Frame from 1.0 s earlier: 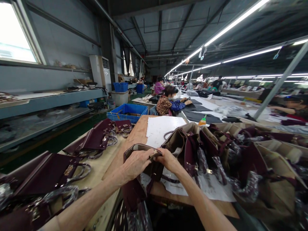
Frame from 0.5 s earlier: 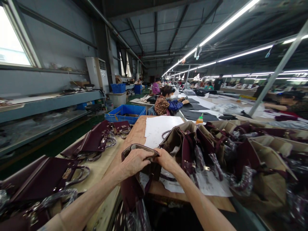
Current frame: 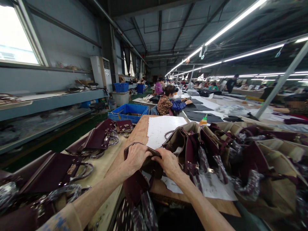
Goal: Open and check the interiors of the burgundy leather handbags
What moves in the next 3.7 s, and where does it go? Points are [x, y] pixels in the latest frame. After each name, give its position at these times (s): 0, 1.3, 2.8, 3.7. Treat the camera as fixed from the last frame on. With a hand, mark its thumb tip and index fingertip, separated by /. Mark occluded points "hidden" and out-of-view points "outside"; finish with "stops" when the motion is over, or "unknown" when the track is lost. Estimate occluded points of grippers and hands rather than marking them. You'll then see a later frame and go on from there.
burgundy leather handbag: [141, 172] [138, 171] [134, 170] [139, 169]
left hand: [150, 153]/[148, 155] [136, 154]/[140, 153] [139, 152]/[143, 152] [138, 150]/[138, 154]
right hand: [155, 158]/[154, 155] [156, 153]/[154, 157] [143, 153]/[142, 154] [158, 155]/[161, 159]

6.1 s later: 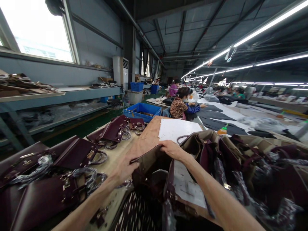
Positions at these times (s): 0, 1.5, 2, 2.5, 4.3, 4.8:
burgundy leather handbag: [153, 173] [133, 149] [131, 136] [129, 124] stops
burgundy leather handbag: [198, 153] [198, 153] [198, 153] [198, 153] [173, 173] [173, 173]
left hand: [139, 165]/[147, 161] [115, 140]/[116, 143] unknown
right hand: [163, 149]/[157, 149] [168, 160]/[165, 163] unknown

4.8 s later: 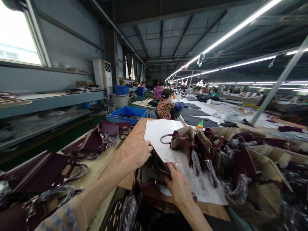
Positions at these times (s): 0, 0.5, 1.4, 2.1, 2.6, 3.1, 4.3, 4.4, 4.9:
burgundy leather handbag: [153, 172] [158, 168] stops
right hand: [166, 178]/[163, 166] [172, 165]/[168, 161] [172, 162]/[171, 159] [171, 165]/[169, 159] [173, 158]/[172, 160] [175, 158]/[172, 160] [170, 154]/[170, 155] stops

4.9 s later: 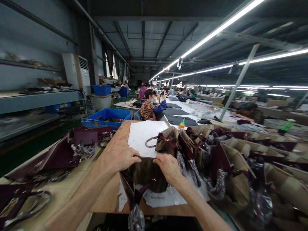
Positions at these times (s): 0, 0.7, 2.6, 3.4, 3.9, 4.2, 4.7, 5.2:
burgundy leather handbag: [144, 177] [140, 176] [159, 183] [157, 180] [149, 185] [148, 187] [144, 194] [144, 195]
left hand: [141, 160]/[141, 162] [142, 155]/[140, 162] [143, 163]/[142, 160] [142, 159]/[145, 159] [155, 159]/[160, 153] [139, 170]/[140, 153] [132, 167]/[136, 164] [133, 170]/[137, 167]
right hand: [156, 159]/[157, 163] [148, 162]/[145, 161] [158, 163]/[156, 159] [148, 160]/[149, 160] [162, 165]/[162, 162] [156, 168]/[153, 151] [151, 163]/[146, 156] [152, 167]/[149, 168]

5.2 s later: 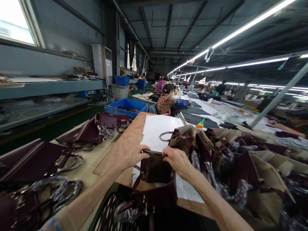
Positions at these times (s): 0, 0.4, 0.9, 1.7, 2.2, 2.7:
burgundy leather handbag: [157, 181] [158, 182] [158, 183] [168, 184] [159, 179] [159, 173]
left hand: [148, 157]/[152, 155] [154, 157]/[155, 155] [159, 158]/[159, 159] [160, 157]/[158, 163] [150, 158]/[150, 161] unknown
right hand: [166, 158]/[163, 159] [166, 156]/[166, 159] [168, 156]/[167, 158] [185, 167]/[178, 160] [178, 158]/[177, 160] [176, 159]/[176, 163]

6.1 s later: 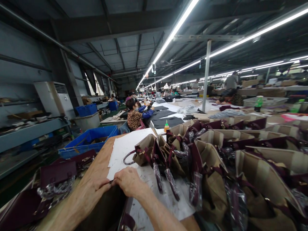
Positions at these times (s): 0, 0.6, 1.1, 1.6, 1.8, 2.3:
burgundy leather handbag: [110, 209] [117, 203] [114, 210] [106, 217] [102, 218] [95, 225]
left hand: [110, 183]/[114, 188] [116, 181]/[113, 179] unknown
right hand: [118, 184]/[116, 184] [127, 188]/[118, 188] [125, 190]/[120, 189] [115, 185]/[117, 186] [112, 183]/[116, 185] [114, 182]/[114, 186]

